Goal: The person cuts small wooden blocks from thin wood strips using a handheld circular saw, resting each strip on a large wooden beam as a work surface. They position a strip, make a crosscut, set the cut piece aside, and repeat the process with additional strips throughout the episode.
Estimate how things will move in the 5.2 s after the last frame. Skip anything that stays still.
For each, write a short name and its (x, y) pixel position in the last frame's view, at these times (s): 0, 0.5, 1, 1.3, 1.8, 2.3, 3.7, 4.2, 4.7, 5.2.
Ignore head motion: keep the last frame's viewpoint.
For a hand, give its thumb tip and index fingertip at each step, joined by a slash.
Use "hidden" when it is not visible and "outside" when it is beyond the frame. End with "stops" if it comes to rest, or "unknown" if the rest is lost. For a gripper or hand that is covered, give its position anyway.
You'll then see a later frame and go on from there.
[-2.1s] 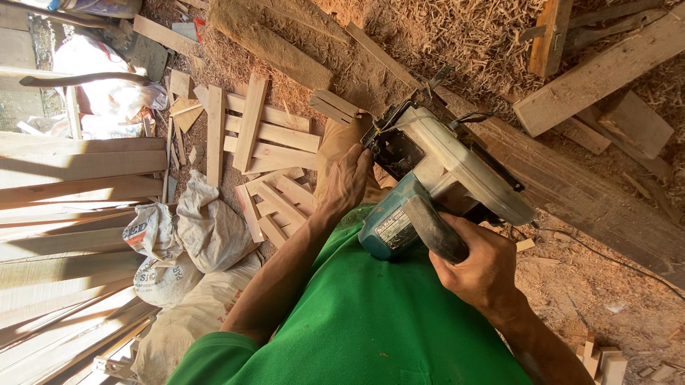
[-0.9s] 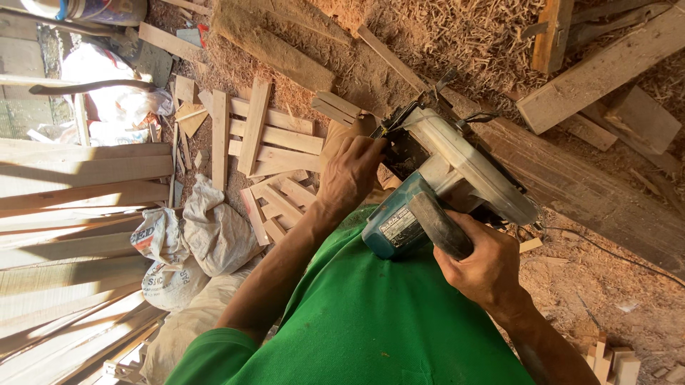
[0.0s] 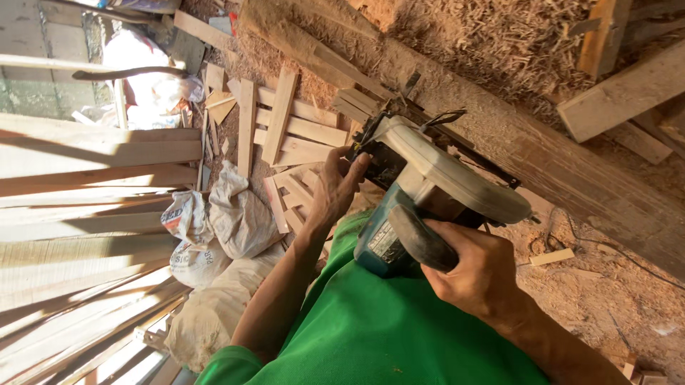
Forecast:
teal and grey circular saw: (430, 187) (395, 184) (384, 194) (372, 194) (362, 196) (405, 204) (455, 197) (404, 186) (392, 186) (379, 201)
left hand: (362, 160)/(352, 159) (330, 155)/(329, 157) (311, 168)/(314, 168) (299, 166)/(305, 167) (294, 164)/(300, 163) (330, 171)/(332, 170) (395, 166)/(376, 181) (342, 154)/(333, 156) (326, 153)/(323, 157) (311, 165)/(313, 166)
right hand: (424, 255)/(424, 222) (383, 258)/(379, 215) (370, 279)/(369, 248) (366, 266)/(362, 245) (356, 268)/(352, 247) (387, 283)/(391, 241) (421, 284)/(438, 241) (388, 267)/(389, 220) (376, 259)/(374, 225) (368, 279)/(361, 241)

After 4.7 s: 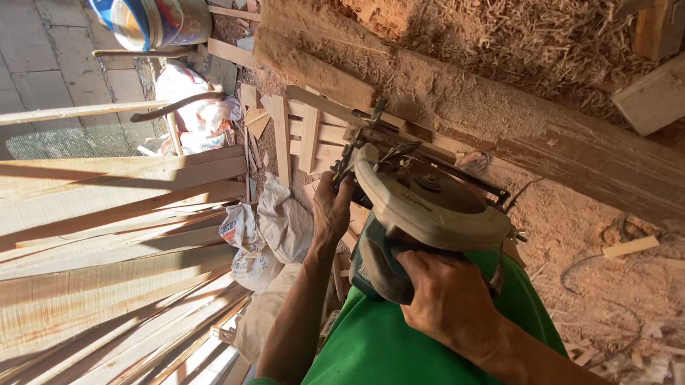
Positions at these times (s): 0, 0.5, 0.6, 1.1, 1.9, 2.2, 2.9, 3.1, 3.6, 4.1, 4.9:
teal and grey circular saw: (420, 209) (407, 223) (411, 223) (414, 223) (402, 225) (402, 224) (396, 222) (393, 221) (391, 223) (388, 220) (384, 218)
left hand: (348, 176)/(347, 178) (335, 189)/(338, 188) (336, 189)/(338, 185) (337, 190)/(337, 188) (327, 190)/(330, 190) (327, 188)/(327, 191) (320, 190)/(323, 186) (319, 189)/(322, 186) (316, 189)/(319, 186) (314, 187)/(317, 183) (310, 186)/(314, 181)
right hand: (406, 294)/(400, 259) (399, 314)/(388, 274) (401, 318)/(388, 273) (387, 310)/(392, 273) (393, 303)/(383, 274) (390, 300)/(380, 272) (372, 301)/(370, 265) (373, 299)/(370, 266) (373, 299)/(367, 266) (365, 295)/(364, 261) (356, 292)/(356, 258)

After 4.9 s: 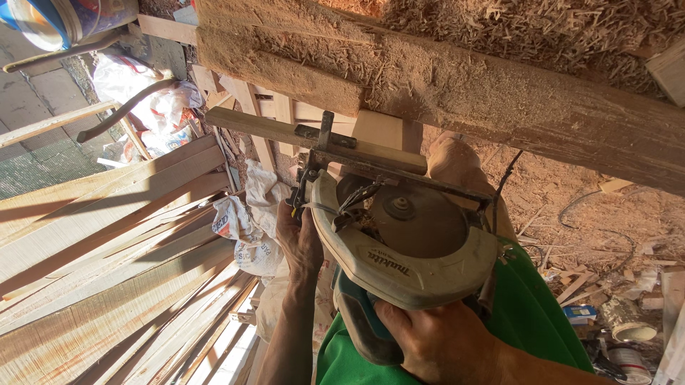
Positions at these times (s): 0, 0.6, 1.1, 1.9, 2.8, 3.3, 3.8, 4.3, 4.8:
teal and grey circular saw: (398, 240) (392, 238) (384, 236) (297, 210) outside outside (662, 354) (594, 316) (600, 318)
wood strip with slotted end: (379, 129) (379, 129) (379, 129) (379, 129) (379, 129) (382, 137) (308, 131) (269, 108) (265, 121)
left hand: (306, 208)/(309, 201) (302, 204)/(305, 200) (297, 200)/(300, 199) (214, 179)/(220, 167) (338, 135)/(384, 127) (388, 178)/(385, 146) (341, 219)/(309, 186) (294, 220)/(270, 187) (262, 212)/(241, 193)
right hand: (387, 340)/(379, 301) (396, 337)/(372, 297) (381, 334)/(368, 301) (284, 294)/(280, 278) (576, 339)/(601, 317) (670, 352)/outside (658, 326)/outside (612, 287)/(616, 263) (615, 309)/(594, 290)

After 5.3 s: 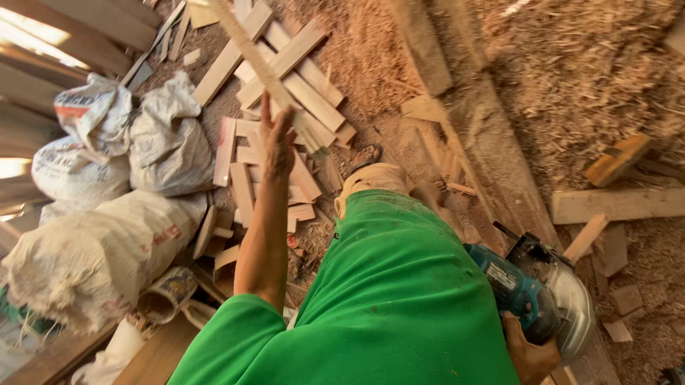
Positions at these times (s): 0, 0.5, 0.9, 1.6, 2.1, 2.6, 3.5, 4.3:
teal and grey circular saw: (535, 291) (585, 310) (604, 309) (601, 266) (654, 260) stops
wood strip with slotted end: (260, 66) (313, 78) stops
long plain wood strip: hidden hidden hidden outside outside outside outside (541, 32)
wooden marking gauge: (618, 160) (618, 160) (618, 160) (618, 160) (626, 151) (616, 160) (649, 243) (646, 136)
left hand: (291, 104)/(265, 85) (415, 141)/(395, 130) (437, 202)/(418, 204) (578, 124)/(569, 112) outside outside outside (494, 179)/(478, 154)
right hand: (511, 315)/(530, 309) (566, 325)/(572, 323) (592, 320)/(601, 318) (576, 278)/(604, 280) (611, 152)/(660, 139) (611, 158)/(640, 153) outside/(667, 222) outside/(676, 106)

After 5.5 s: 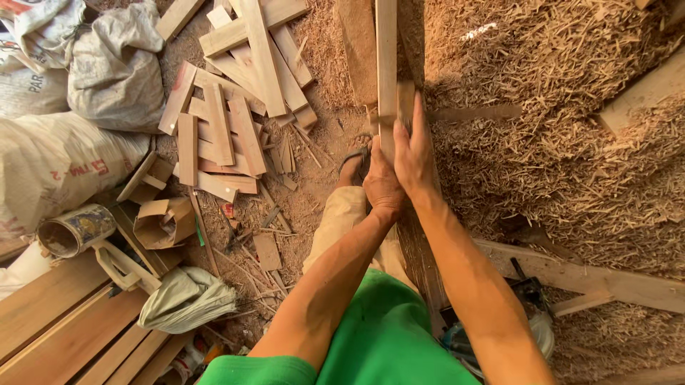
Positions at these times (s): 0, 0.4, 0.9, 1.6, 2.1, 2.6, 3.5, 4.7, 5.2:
long plain wood strip: (386, 62) (385, 62) (386, 77) (367, 92) (143, 141) (334, 140) (348, 157) (359, 139) (357, 145)
wooden marking gauge: (406, 107) (404, 99) (404, 83) (464, 223) (468, 247) (461, 288) (400, 265) (378, 139) (377, 158)
left hand: (406, 150)/(373, 126) (404, 150)/(372, 125) (403, 159)/(373, 132) (380, 151)/(361, 137) (230, 156)/(224, 143) (362, 130)/(354, 116) (375, 165)/(342, 114) (389, 150)/(357, 100) (387, 148)/(360, 100)
right hand: (394, 113)/(416, 81) (392, 108)/(415, 77) (392, 96)/(413, 64) (470, 227)/(480, 200) (475, 255)/(488, 226) (466, 296)/(478, 270) (399, 287)/(412, 253) (377, 164)/(391, 130) (378, 181)/(390, 146)

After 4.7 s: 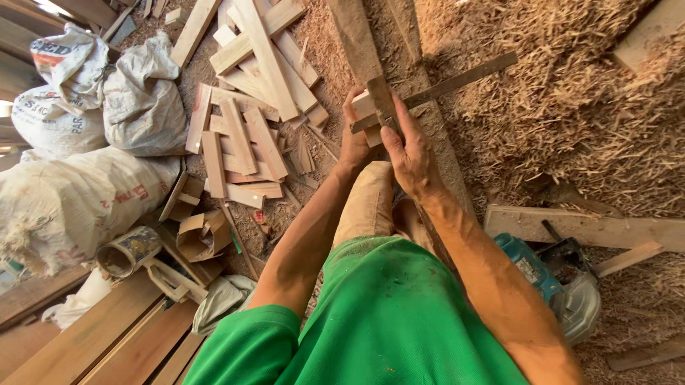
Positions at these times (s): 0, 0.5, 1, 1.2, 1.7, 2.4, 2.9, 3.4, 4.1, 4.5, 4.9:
teal and grey circular saw: (551, 283) (551, 283) (551, 283) (551, 283) (551, 283) (551, 283) (551, 283) (527, 321) (510, 311) stops
long plain wood strip: (366, 112) (365, 118) (365, 113) (366, 120) (354, 133) (340, 139) (349, 147) stops
wooden marking gauge: (385, 109) (387, 129) (386, 117) (373, 81) (478, 135) stops
short flat wooden block: hidden hidden hidden hidden hidden (518, 323) (524, 301) (535, 307) (574, 338) (599, 354) outside
left hand: (399, 120)/(360, 77) (395, 117)/(363, 75) (401, 117)/(366, 72) (401, 113)/(382, 79) (384, 136)/(376, 120) (363, 152)/(317, 97) (402, 216)/(389, 188) (467, 309)/(459, 293) (442, 292)/(451, 275) (444, 293)/(454, 277) (445, 294)/(457, 279)
right hand: (387, 133)/(396, 98) (390, 150)/(398, 114) (383, 128)/(391, 91) (373, 93)/(381, 56) (504, 143)/(542, 127) (500, 352)/(514, 352) (528, 314)/(531, 305) (553, 308)/(553, 297) (598, 365)/(618, 379) (617, 380)/outside outside

